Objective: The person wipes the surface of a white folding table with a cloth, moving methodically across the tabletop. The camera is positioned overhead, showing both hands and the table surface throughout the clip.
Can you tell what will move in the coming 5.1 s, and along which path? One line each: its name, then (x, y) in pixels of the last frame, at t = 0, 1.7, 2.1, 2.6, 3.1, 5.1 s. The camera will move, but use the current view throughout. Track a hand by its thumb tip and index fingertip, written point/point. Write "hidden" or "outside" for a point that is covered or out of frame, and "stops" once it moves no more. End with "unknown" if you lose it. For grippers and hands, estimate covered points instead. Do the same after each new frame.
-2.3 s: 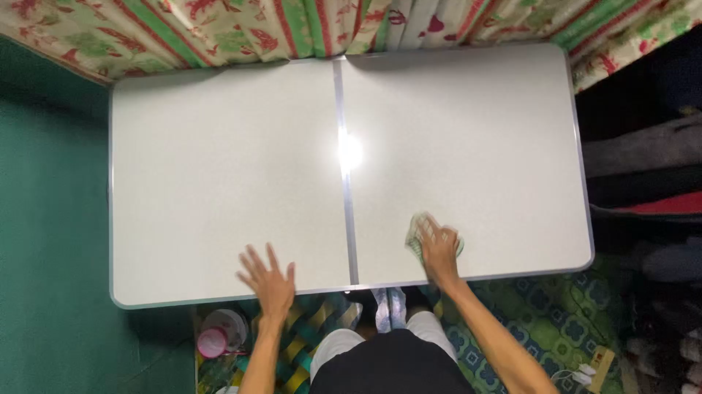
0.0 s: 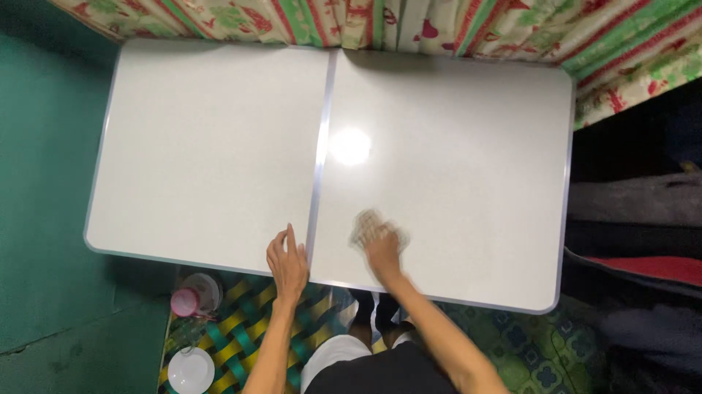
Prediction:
green and white checked cloth: (376, 232) (345, 211) (396, 171) (377, 78) (356, 161) (529, 311)
left hand: (302, 246)/(292, 226) (285, 220)/(260, 204) (288, 194)/(265, 177) (291, 194)/(267, 177) (293, 195)/(270, 178) (326, 251)/(316, 226)
right hand: (367, 237)/(366, 222) (335, 222)/(332, 210) (383, 180)/(381, 169) (369, 75)/(368, 59) (351, 169)/(337, 154) (519, 307)/(531, 293)

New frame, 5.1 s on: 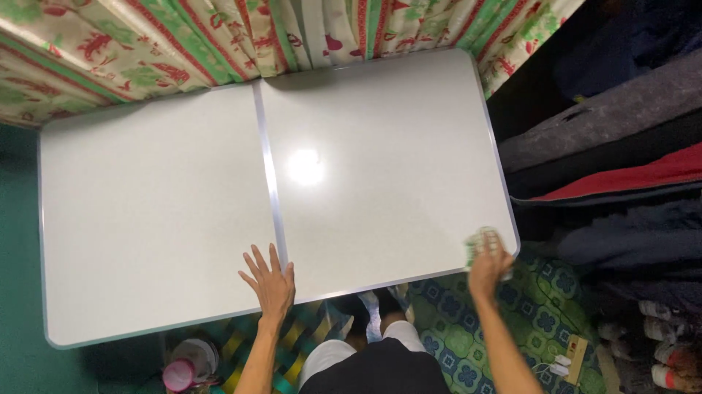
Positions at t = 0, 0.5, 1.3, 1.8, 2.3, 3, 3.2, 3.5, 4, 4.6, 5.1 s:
green and white checked cloth: (486, 252) (336, 258) (317, 286) (312, 177) (322, 240) (340, 184) (350, 114) (301, 97) (287, 178) (330, 239) (346, 296)
left hand: (290, 265)/(272, 246) (283, 260)/(273, 242) (255, 273)/(235, 259) (255, 269)/(235, 255) (258, 268)/(238, 254) (239, 216)/(216, 202) (236, 207)/(212, 193) (241, 206)/(216, 191) (243, 208)/(219, 195) (259, 256)/(242, 238) (280, 277)/(262, 258)
right hand: (478, 252)/(482, 236) (347, 251)/(338, 254) (310, 298)/(299, 289) (301, 191)/(295, 175) (320, 251)/(308, 245) (334, 186)/(333, 181) (344, 114)/(342, 103) (291, 98)/(287, 87) (282, 186)/(269, 179) (323, 246)/(320, 241) (343, 301)/(330, 293)

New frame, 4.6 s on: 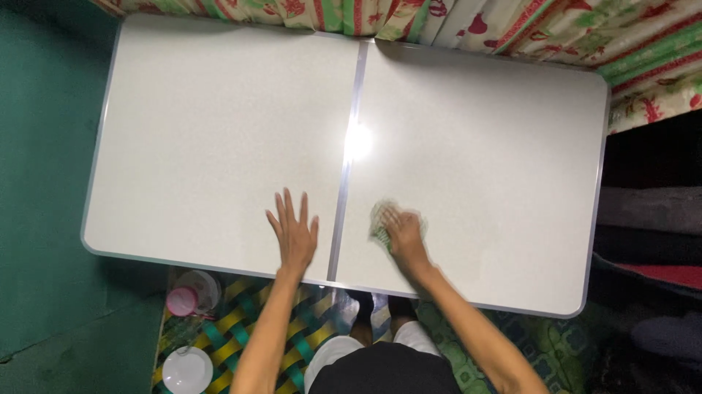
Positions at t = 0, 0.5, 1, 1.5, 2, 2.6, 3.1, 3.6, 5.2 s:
green and white checked cloth: (393, 223) (387, 285) (408, 283) (481, 266) (561, 261) (607, 203) (624, 95) (531, 75) (402, 163)
left hand: (316, 215)/(305, 191) (330, 244)/(319, 218) (337, 248)/(316, 219) (409, 244)/(397, 217) (450, 233)/(441, 205) (447, 209)/(433, 184) (409, 169)/(387, 144) (390, 173)/(369, 146) (343, 190)/(333, 167)
right hand: (383, 229)/(381, 221) (382, 290)/(371, 276) (402, 283)/(391, 273) (474, 266)/(470, 254) (549, 265)/(548, 251) (596, 202)/(612, 186) (614, 95)/(631, 76) (518, 71)/(528, 50) (410, 160)/(404, 156)

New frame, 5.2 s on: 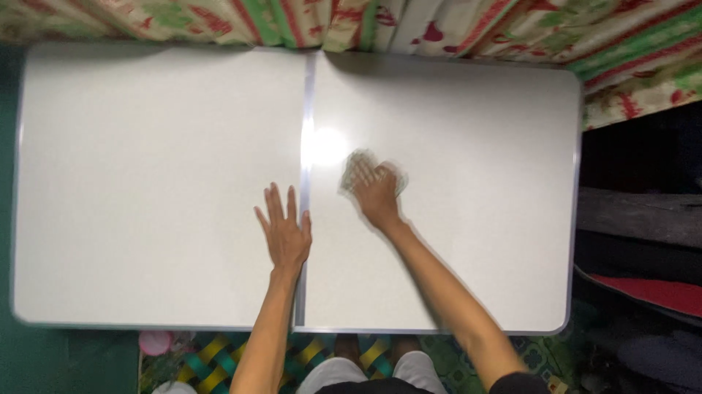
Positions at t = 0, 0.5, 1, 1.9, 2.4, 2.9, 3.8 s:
green and white checked cloth: (370, 175) (483, 153) (364, 223) (393, 315) (415, 259) (511, 245) (494, 322)
left hand: (307, 211)/(294, 188) (310, 209)/(295, 186) (310, 209)/(296, 185) (313, 206)/(303, 185) (360, 230)/(353, 208) (373, 226)/(360, 202) (395, 225)/(363, 197)
right hand: (378, 171)/(371, 167) (473, 157)/(470, 144) (357, 225)/(349, 218) (384, 320)/(370, 315) (405, 265)/(399, 250) (493, 242)/(496, 232) (479, 318)/(478, 302)

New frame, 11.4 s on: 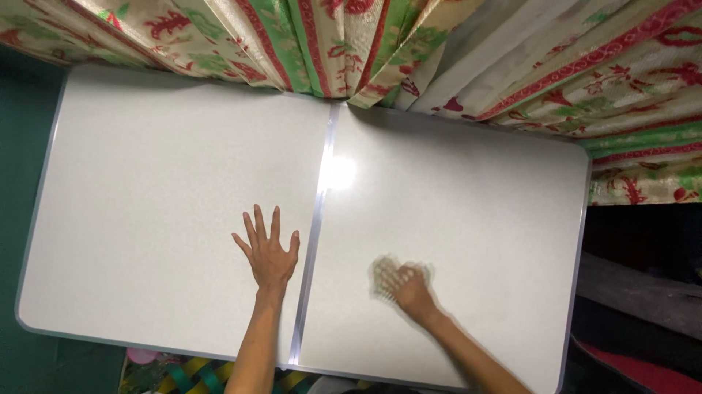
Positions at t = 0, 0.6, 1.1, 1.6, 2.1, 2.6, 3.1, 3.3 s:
green and white checked cloth: (396, 279) (401, 158) (405, 184) (344, 262) (352, 256) (303, 332) (224, 312) (246, 339)
left hand: (297, 234)/(278, 212) (297, 232)/(277, 208) (296, 232)/(279, 209) (286, 236)/(279, 214) (271, 264)/(268, 241) (178, 331)/(156, 312) (156, 345)/(132, 327) (159, 346)/(132, 327)
right hand: (405, 273)/(392, 270) (399, 158)/(408, 151) (394, 187)/(399, 175) (336, 269)/(320, 252) (344, 263)/(340, 243) (291, 337)/(293, 324) (218, 316)/(204, 302) (243, 346)/(226, 336)

